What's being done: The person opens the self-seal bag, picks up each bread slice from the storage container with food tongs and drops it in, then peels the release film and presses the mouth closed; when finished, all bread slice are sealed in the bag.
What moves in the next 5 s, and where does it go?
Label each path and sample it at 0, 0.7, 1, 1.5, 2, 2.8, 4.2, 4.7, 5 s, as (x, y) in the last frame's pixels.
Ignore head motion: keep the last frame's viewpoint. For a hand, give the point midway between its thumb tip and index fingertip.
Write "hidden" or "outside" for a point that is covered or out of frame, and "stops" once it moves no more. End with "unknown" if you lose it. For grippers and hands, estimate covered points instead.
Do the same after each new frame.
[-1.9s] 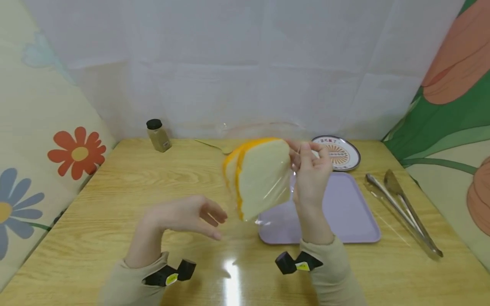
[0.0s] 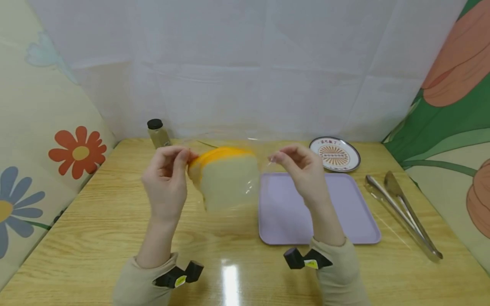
clear self-seal bag with bread slices: (227, 178) (237, 179) (225, 194) (228, 184) (228, 190) (230, 193) stops
left hand: (175, 149) (197, 169) (178, 152) (182, 158) (184, 158) (187, 160) stops
right hand: (259, 157) (263, 157) (256, 159) (249, 167) (253, 162) (204, 155) (187, 167) (188, 162) (191, 154)

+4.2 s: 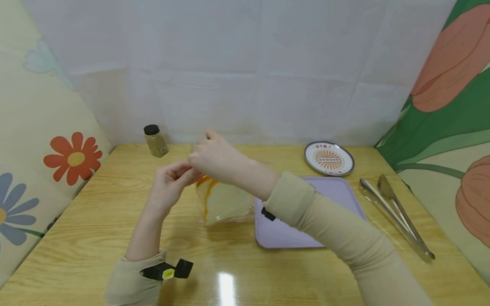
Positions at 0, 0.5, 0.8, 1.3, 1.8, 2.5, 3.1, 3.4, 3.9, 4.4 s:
thin release film strip: hidden hidden hidden (243, 150) (268, 146) (306, 144) (333, 155) (306, 196) (246, 285) (251, 289)
right hand: (185, 171) (186, 166) (189, 158) (216, 139) (269, 129) (327, 131) (339, 140) (270, 204) (211, 259) (248, 167)

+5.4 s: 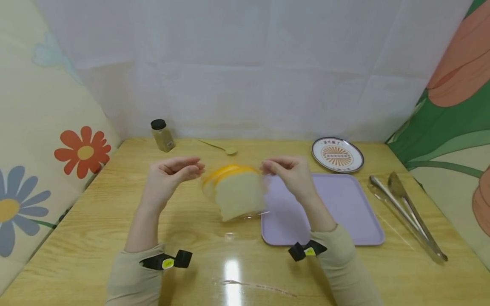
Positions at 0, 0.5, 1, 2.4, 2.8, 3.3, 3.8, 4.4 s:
clear self-seal bag with bread slices: (237, 191) (239, 192) (234, 188) (235, 195) (234, 189) (233, 187) (228, 194) (225, 197)
left hand: (185, 163) (189, 170) (181, 166) (180, 176) (182, 162) (186, 161) stops
right hand: (249, 162) (253, 162) (257, 161) (268, 164) (263, 165) (260, 167) (207, 164) (210, 173)

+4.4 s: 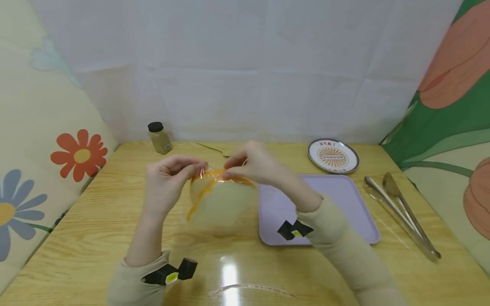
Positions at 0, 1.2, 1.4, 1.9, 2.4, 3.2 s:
clear self-seal bag with bread slices: (223, 198) (202, 202) (206, 201) (208, 205) (221, 206) (219, 206)
left hand: (187, 163) (200, 155) (209, 157) (210, 163) (189, 170) (211, 189)
right hand: (208, 174) (220, 216) (219, 221) (221, 223) (238, 186) (236, 218)

